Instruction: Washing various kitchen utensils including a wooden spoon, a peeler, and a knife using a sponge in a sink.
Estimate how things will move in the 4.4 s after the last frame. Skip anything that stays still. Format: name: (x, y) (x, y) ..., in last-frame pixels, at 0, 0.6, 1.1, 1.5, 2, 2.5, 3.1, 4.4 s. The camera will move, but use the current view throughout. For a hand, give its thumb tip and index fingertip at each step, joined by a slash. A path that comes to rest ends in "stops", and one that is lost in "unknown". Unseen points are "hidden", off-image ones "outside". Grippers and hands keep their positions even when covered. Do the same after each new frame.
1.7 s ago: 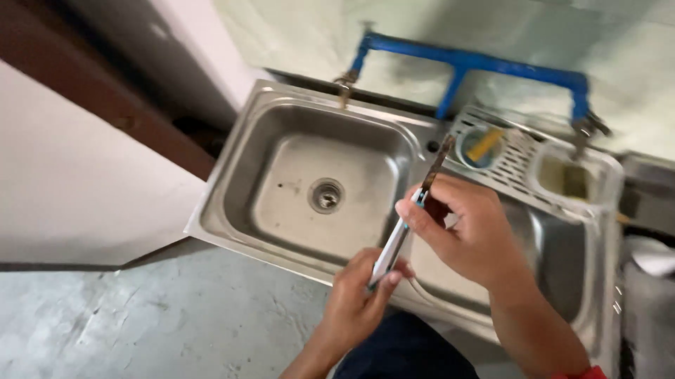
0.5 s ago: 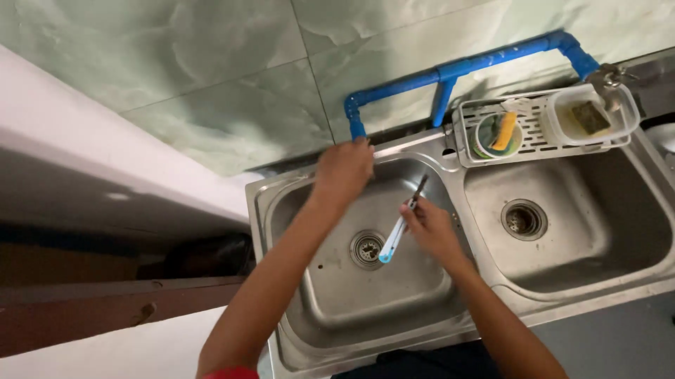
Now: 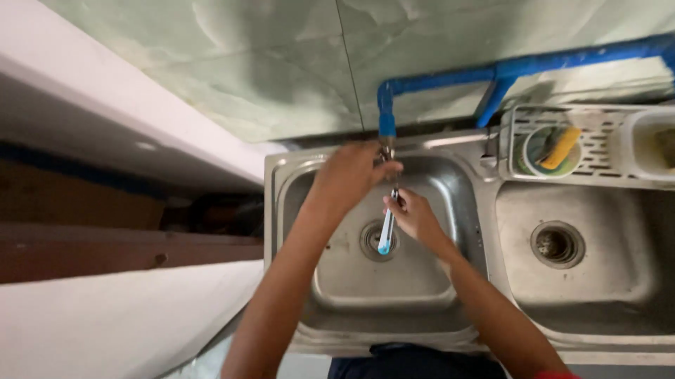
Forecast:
white and turquoise handled knife: (390, 214) (388, 214) (389, 223) (391, 229) (399, 234) (391, 219) (384, 197) (397, 229)
yellow sponge with green scouring pad: (559, 148) (559, 148) (559, 148) (559, 148) (559, 148) (559, 148) (559, 148) (576, 142)
brass tap handle: (385, 155) (400, 149) (417, 163) stops
left hand: (400, 164)/(376, 155) (393, 124)/(372, 149) (373, 198)/(372, 199) (393, 207)/(395, 202) (375, 176)/(378, 177) (387, 219)/(401, 231) (384, 190)/(390, 192) (395, 238)/(399, 237)
right hand: (386, 199)/(390, 202) (382, 202)/(390, 210) (381, 210)/(391, 214) (386, 216)/(384, 211) (390, 222)/(396, 230) (385, 203)/(386, 195) (381, 176)/(374, 174) (569, 149)/(580, 138)

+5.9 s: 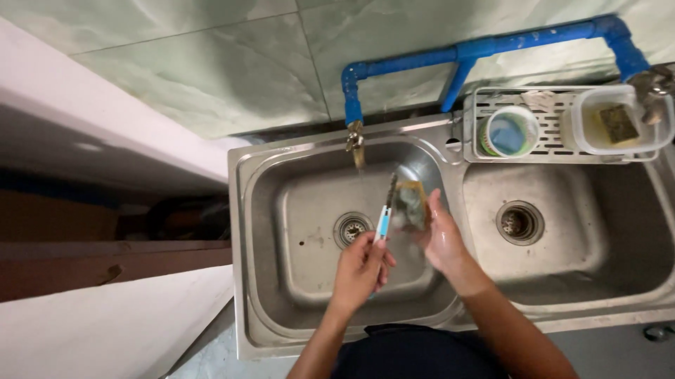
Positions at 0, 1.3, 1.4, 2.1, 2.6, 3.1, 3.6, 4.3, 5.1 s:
white and turquoise handled knife: (382, 230) (365, 247) (366, 250) (362, 255) (369, 260) (358, 256) (363, 264) (362, 263) (346, 228)
yellow sponge with green scouring pad: (411, 205) (380, 233) (377, 235) (398, 216) (381, 237) (384, 235) (374, 242) (372, 248) (516, 133)
left hand: (382, 242)/(389, 242) (366, 258)/(371, 262) (368, 259)/(373, 262) (363, 265)/(366, 277) (370, 265)/(371, 271) (359, 269)/(365, 274) (364, 271)/(365, 281) (364, 268)/(366, 277) (347, 236)/(353, 245)
right hand: (427, 195)/(404, 191) (383, 229)/(367, 229) (378, 231)/(365, 232) (403, 214)/(398, 217) (381, 239)/(375, 233) (392, 236)/(377, 232) (374, 244)/(368, 239) (372, 248)/(365, 243) (500, 138)/(527, 117)

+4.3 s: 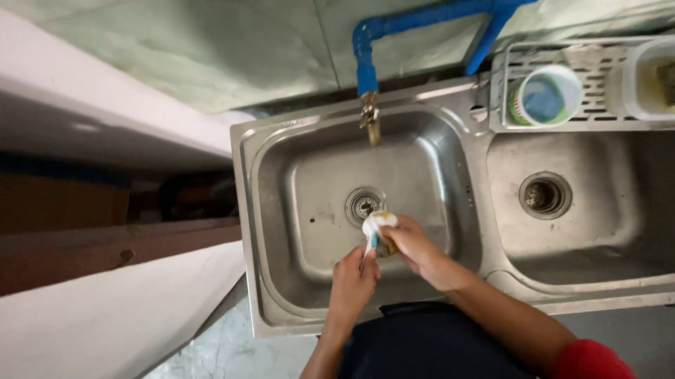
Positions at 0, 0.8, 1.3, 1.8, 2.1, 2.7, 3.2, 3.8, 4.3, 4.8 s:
white and turquoise handled knife: (371, 245) (353, 209) (359, 178) (378, 195) (374, 182) (366, 153) (368, 187) (357, 167) (358, 158) (363, 162)
yellow sponge with green scouring pad: (382, 231) (551, 99) (593, 109) stops
left hand: (373, 250)/(375, 259) (354, 218)/(361, 226) (358, 183)/(360, 170) (384, 144)/(387, 144) (347, 147)/(360, 139) (371, 155)/(372, 147) (365, 165)/(365, 152) (331, 161)/(353, 159) (356, 161)/(361, 161) (341, 159)/(360, 158)
right hand: (381, 227)/(373, 222) (525, 104)/(559, 79) (353, 164)/(356, 160) (372, 164)/(365, 156) (350, 147)/(347, 141) (364, 160)/(378, 131) (346, 155)/(348, 169) (341, 157)/(342, 156) (352, 147)/(350, 147) (369, 164)/(361, 171)

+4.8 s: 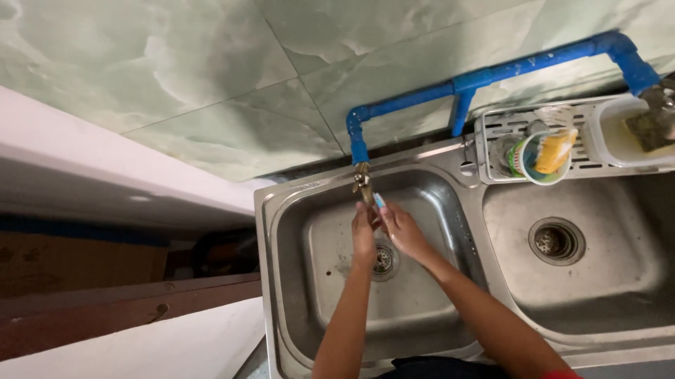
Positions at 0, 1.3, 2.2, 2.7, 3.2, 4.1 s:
white and turquoise handled knife: (380, 206) (393, 226) (399, 234) (395, 233) stops
left hand: (359, 204)/(377, 203) (363, 205)/(371, 200) (365, 203)/(379, 204) (381, 211)/(385, 213) (378, 210)/(379, 211) (379, 205)/(377, 200)
right hand: (384, 208)/(378, 214) (396, 229)/(400, 252) (396, 233)/(393, 256) (399, 236)/(393, 246) stops

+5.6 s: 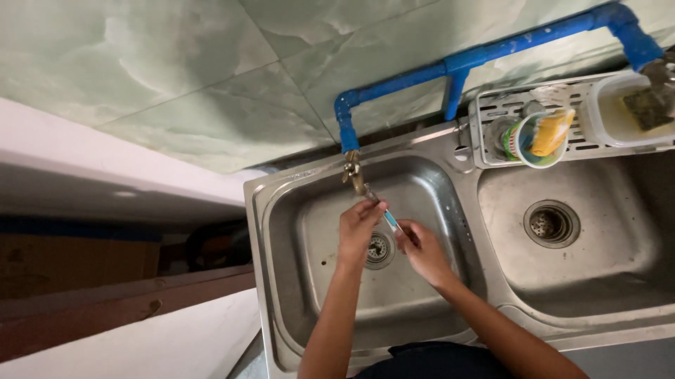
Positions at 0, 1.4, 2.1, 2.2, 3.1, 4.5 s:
white and turquoise handled knife: (393, 224) (383, 211) (377, 213) (376, 212) (368, 208) (366, 196)
left hand: (380, 206)/(381, 202) (371, 197)/(375, 199) (370, 203)/(380, 195) (368, 203)/(379, 194) (356, 194)/(372, 190) (357, 193)/(363, 185)
right hand: (398, 233)/(395, 226) (380, 213)/(379, 218) (372, 196)/(366, 205) (370, 197)/(366, 211) (371, 204)/(367, 215) (367, 206)/(364, 208)

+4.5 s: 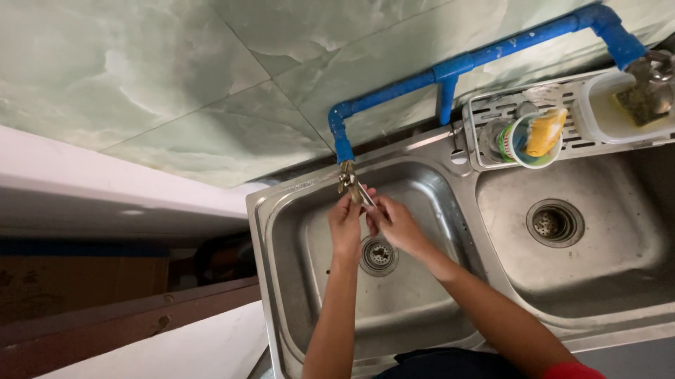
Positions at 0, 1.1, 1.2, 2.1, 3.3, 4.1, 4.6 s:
white and turquoise handled knife: (368, 199) (365, 213) (368, 214) (365, 198) (364, 197) (370, 198) (378, 201)
left hand: (359, 196)/(365, 188) (354, 197)/(363, 194) (353, 197)/(363, 195) (355, 192)/(362, 189) (353, 194)/(354, 187) (369, 199)/(378, 209) (373, 205)/(377, 219)
right hand: (369, 209)/(366, 212) (371, 220)/(359, 203) (376, 224)/(366, 209) (377, 203)/(373, 215) (385, 210)/(377, 197) (375, 201)/(375, 196) (389, 194)/(388, 185)

